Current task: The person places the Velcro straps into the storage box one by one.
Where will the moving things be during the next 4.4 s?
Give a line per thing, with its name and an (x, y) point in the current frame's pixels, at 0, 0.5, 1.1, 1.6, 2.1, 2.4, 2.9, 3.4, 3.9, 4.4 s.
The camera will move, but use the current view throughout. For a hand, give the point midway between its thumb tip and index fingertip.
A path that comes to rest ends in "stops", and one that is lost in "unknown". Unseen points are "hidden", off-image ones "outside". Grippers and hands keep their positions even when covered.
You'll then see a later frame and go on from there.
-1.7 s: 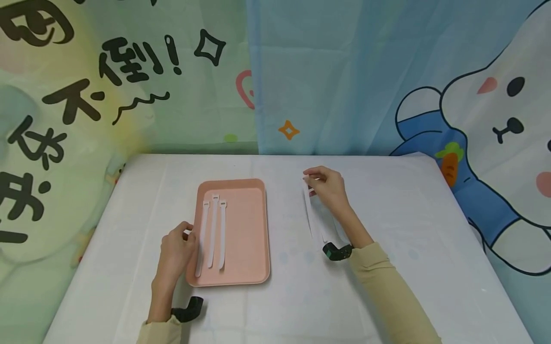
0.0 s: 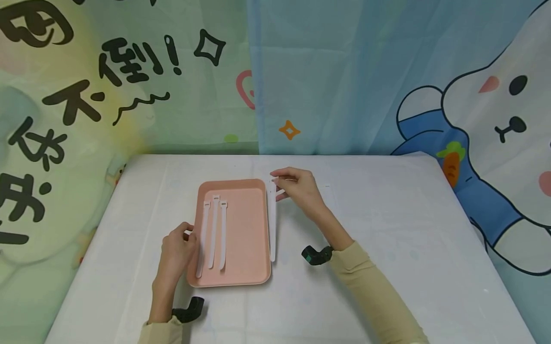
white Velcro strap: (273, 220) (260, 217) (243, 221) (234, 226) (233, 228) (233, 229) (234, 230) (240, 226) stops
right hand: (285, 177) (274, 173) (256, 179) (246, 186) (245, 190) (246, 191) (248, 190) (259, 185) (297, 181) (328, 174)

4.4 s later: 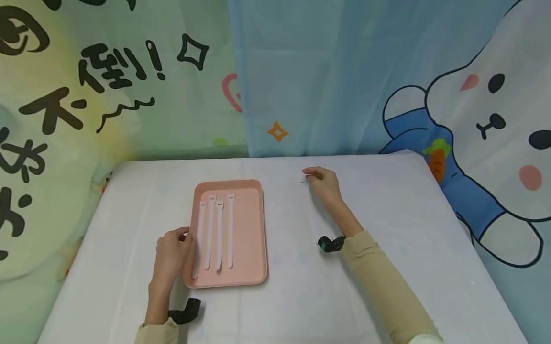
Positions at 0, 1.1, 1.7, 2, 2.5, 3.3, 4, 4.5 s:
white Velcro strap: hidden (310, 214) (306, 208) (303, 209) (291, 210) (269, 216) (250, 225) (243, 232)
right hand: (317, 175) (316, 178) (315, 169) (311, 168) (303, 167) (285, 172) (263, 183) (253, 191)

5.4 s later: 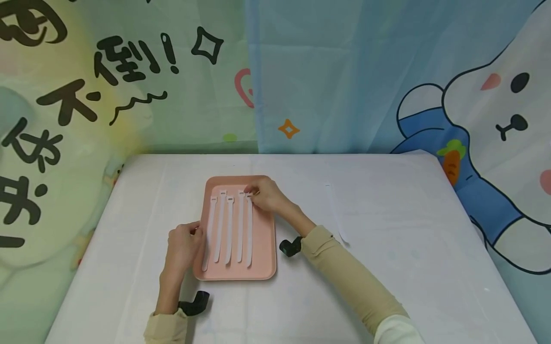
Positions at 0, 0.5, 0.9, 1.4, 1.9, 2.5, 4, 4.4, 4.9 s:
right hand: (262, 194) (262, 194) (265, 192) (282, 185) (306, 183) (336, 178) (340, 185) (337, 181) (330, 179)

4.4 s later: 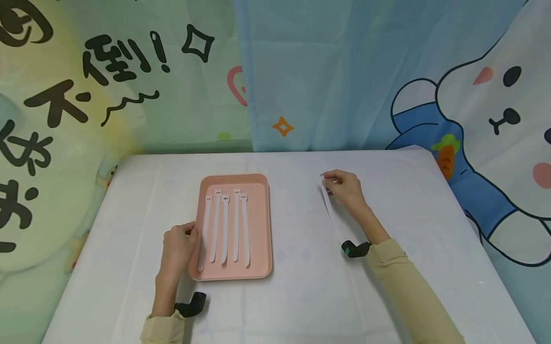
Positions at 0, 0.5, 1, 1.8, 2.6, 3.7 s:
white Velcro strap: (331, 214) (324, 212) (308, 214) (288, 216) (264, 217) (254, 218)
right hand: (332, 178) (325, 176) (320, 175) (299, 176) (278, 176) (264, 184)

